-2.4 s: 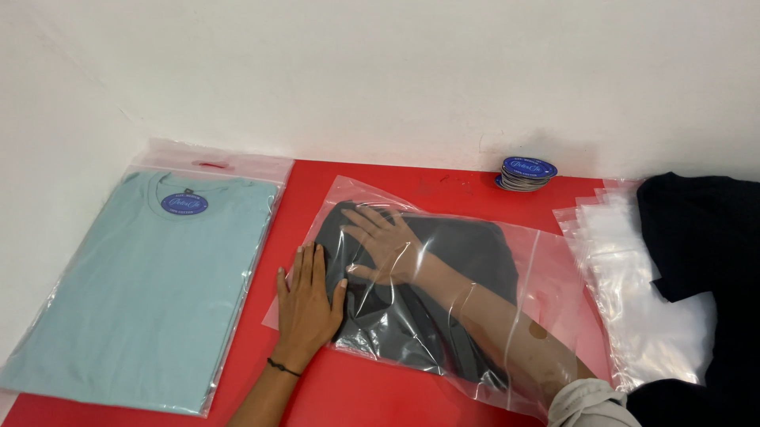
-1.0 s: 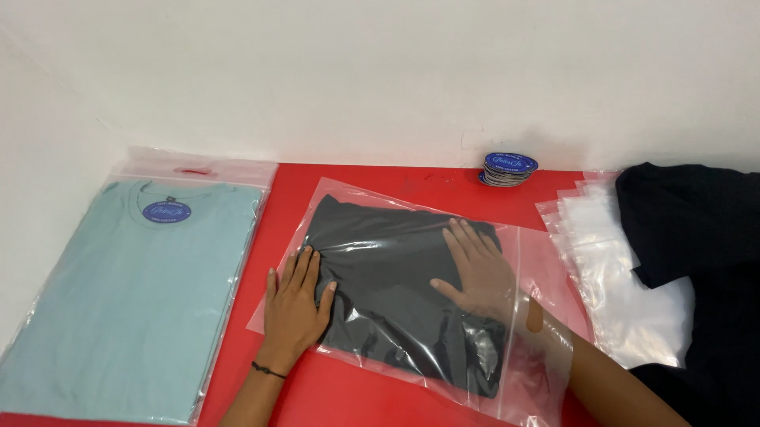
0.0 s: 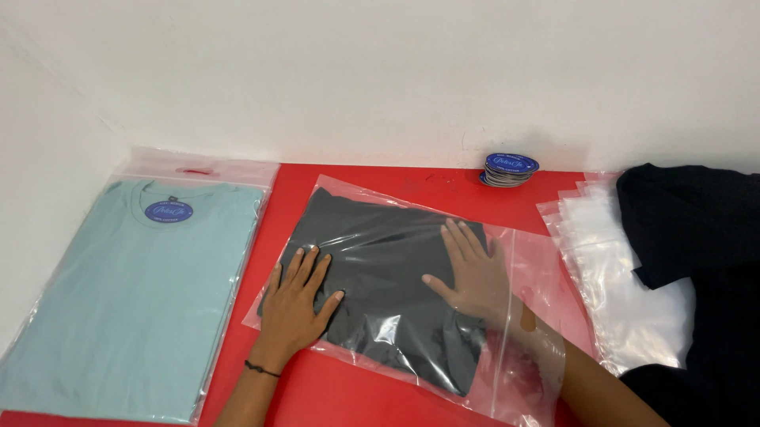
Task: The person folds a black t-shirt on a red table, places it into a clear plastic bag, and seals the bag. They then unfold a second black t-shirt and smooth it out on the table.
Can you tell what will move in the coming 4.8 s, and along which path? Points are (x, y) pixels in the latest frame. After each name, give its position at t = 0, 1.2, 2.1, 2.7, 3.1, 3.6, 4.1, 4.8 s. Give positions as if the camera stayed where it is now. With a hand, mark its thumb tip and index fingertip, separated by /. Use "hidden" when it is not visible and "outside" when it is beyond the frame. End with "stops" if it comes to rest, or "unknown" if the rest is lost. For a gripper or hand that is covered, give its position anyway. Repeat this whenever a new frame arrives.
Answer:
clear plastic zip bag: (410, 299) (407, 292) (408, 291) (394, 291) stops
folded black t-shirt: (387, 286) (382, 282) (383, 289) (370, 289) stops
blue oval brand tag: (512, 163) (512, 163) (512, 163) (508, 162) (509, 162) (542, 190) (503, 276) (439, 278)
left hand: (341, 294)/(328, 258) (338, 290)/(320, 258) (340, 287)/(324, 248) (324, 281)/(321, 249) (323, 281)/(320, 250) stops
right hand: (425, 274)/(441, 232) (469, 350)/(460, 270) (520, 284)/(504, 252) (512, 178)/(519, 156) (526, 163)/(525, 162) (560, 200)/(550, 184) (514, 297)/(508, 281) (445, 311)/(442, 274)

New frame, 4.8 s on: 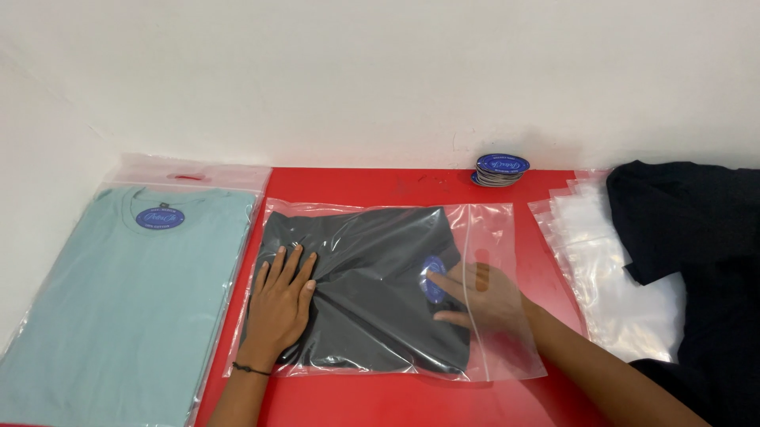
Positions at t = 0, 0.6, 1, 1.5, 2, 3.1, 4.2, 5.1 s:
clear plastic zip bag: (386, 291) (386, 291) (386, 292) (408, 306) (402, 299) (404, 297) (407, 299) (434, 324)
folded black t-shirt: (363, 291) (363, 291) (363, 291) (375, 313) (373, 303) (375, 301) (378, 303) (435, 343)
blue oval brand tag: (432, 279) (423, 278) (425, 276) (437, 272) (432, 271) (432, 272) (433, 272) (431, 263)
left hand: (310, 283)/(313, 254) (312, 284)/(313, 255) (327, 293)/(313, 256) (340, 295)/(314, 263) (325, 292)/(315, 258) (320, 286)/(316, 257) (329, 292)/(316, 256) (362, 308)/(339, 332)
right hand: (438, 312)/(434, 275) (446, 294)/(431, 285) (505, 266)/(494, 253) (468, 329)/(467, 286) (529, 233)/(526, 221) (528, 204)/(533, 208) (434, 238)/(430, 208) (442, 301)/(435, 264)

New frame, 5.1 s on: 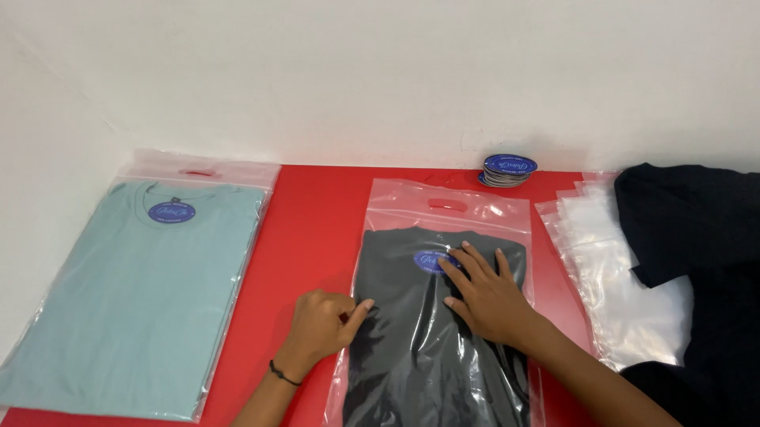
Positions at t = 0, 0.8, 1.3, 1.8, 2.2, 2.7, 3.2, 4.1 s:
blue oval brand tag: (437, 261) (432, 269) stops
left hand: (368, 303)/(345, 326) (371, 214)/(360, 227) (366, 213)/(368, 230) (374, 216)/(357, 238) (374, 222)/(373, 225) (377, 224)/(373, 228) (381, 224)/(377, 222) (369, 220)/(372, 232)
right hand: (447, 298)/(441, 261) (450, 308)/(442, 267) (447, 310)/(439, 269) (446, 311)/(437, 271) (430, 264)/(434, 215) (384, 231)/(383, 219) (386, 226)/(388, 216) (399, 233)/(402, 223)

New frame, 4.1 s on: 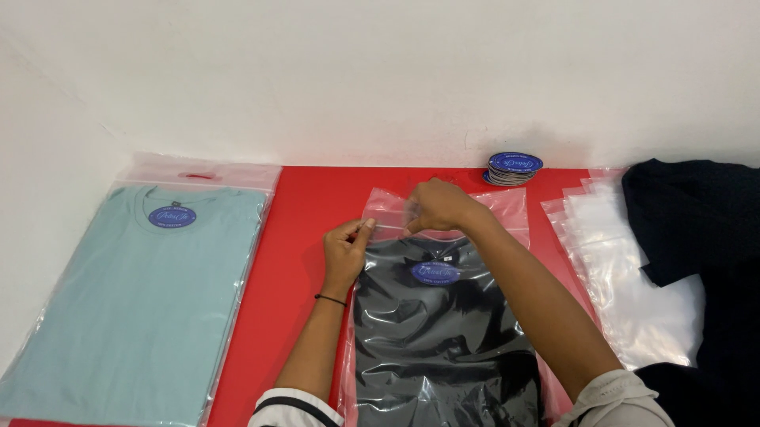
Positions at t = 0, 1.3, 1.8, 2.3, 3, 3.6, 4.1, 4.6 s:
left hand: (373, 222)/(376, 234) (378, 222)/(377, 228) (390, 229)/(384, 233) stops
right hand: (404, 234)/(406, 224) (407, 230)/(410, 217) (418, 234)/(413, 216) (427, 233)/(424, 223) (425, 234)/(422, 218) (442, 233)/(437, 218) (451, 233)/(447, 220) (454, 232)/(450, 222)

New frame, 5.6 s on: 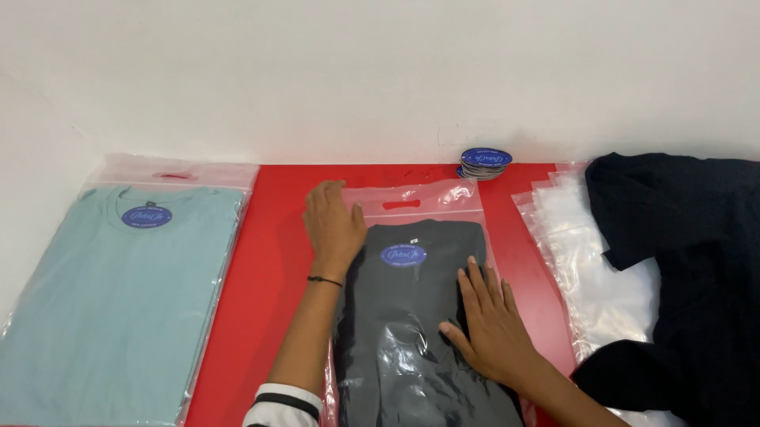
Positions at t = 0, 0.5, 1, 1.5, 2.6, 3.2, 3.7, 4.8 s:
left hand: (356, 208)/(342, 184) (410, 237)/(399, 212) (412, 237)/(405, 216) (413, 236)/(399, 210) (411, 237)/(401, 219) stops
right hand: (442, 324)/(460, 271) (423, 284)/(439, 243) (421, 286)/(432, 247) (415, 351)/(439, 288) (430, 268)/(443, 236) (434, 241)/(450, 216) (440, 231)/(453, 213) (438, 234)/(435, 216)

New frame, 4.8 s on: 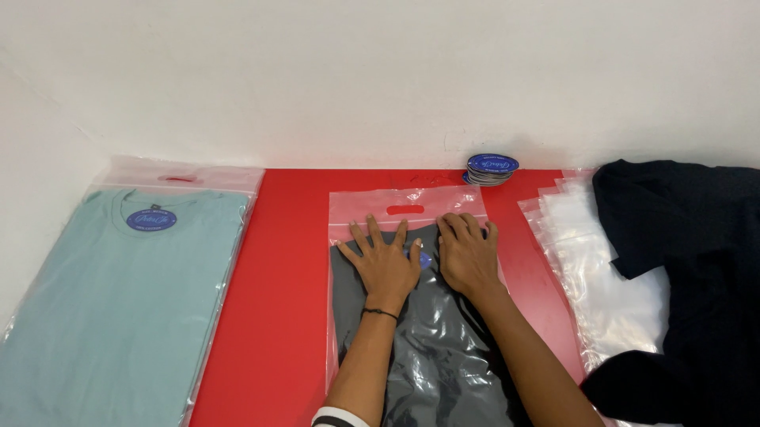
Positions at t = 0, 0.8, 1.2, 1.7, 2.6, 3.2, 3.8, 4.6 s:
right hand: (443, 240)/(439, 221) (441, 242)/(429, 222) (441, 241)/(423, 223) (444, 239)/(449, 220) (446, 240)/(460, 220) (451, 243)/(465, 219) (452, 244)/(470, 220) (453, 244)/(449, 222)

